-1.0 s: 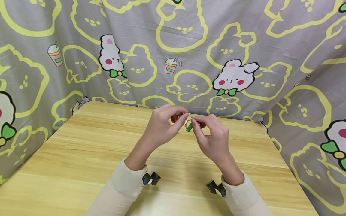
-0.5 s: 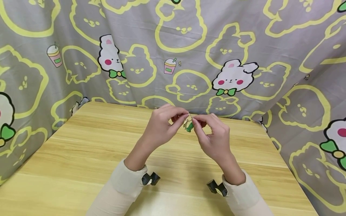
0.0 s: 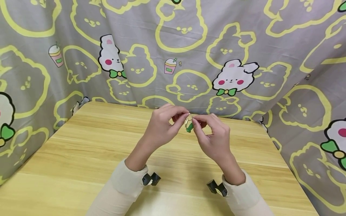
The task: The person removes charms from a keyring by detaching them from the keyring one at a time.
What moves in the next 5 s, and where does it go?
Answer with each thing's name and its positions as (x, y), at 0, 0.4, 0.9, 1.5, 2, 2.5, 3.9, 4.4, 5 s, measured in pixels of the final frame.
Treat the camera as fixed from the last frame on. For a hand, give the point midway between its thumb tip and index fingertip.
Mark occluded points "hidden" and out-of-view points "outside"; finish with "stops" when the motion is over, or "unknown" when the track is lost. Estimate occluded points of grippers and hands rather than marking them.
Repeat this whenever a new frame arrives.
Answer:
metal keyring with key: (188, 121) (187, 119) (188, 121) (188, 120) (188, 119) (188, 120) (186, 118) (181, 124) (180, 147)
green charm: (190, 127) (188, 128) (190, 127) (190, 127) (189, 128) (190, 127) (194, 126) (193, 130) (192, 149)
left hand: (188, 115) (188, 114) (188, 116) (188, 115) (188, 114) (189, 115) (188, 113) (181, 120) (180, 143)
right hand: (194, 120) (193, 120) (194, 120) (194, 120) (193, 120) (194, 120) (196, 120) (191, 125) (191, 144)

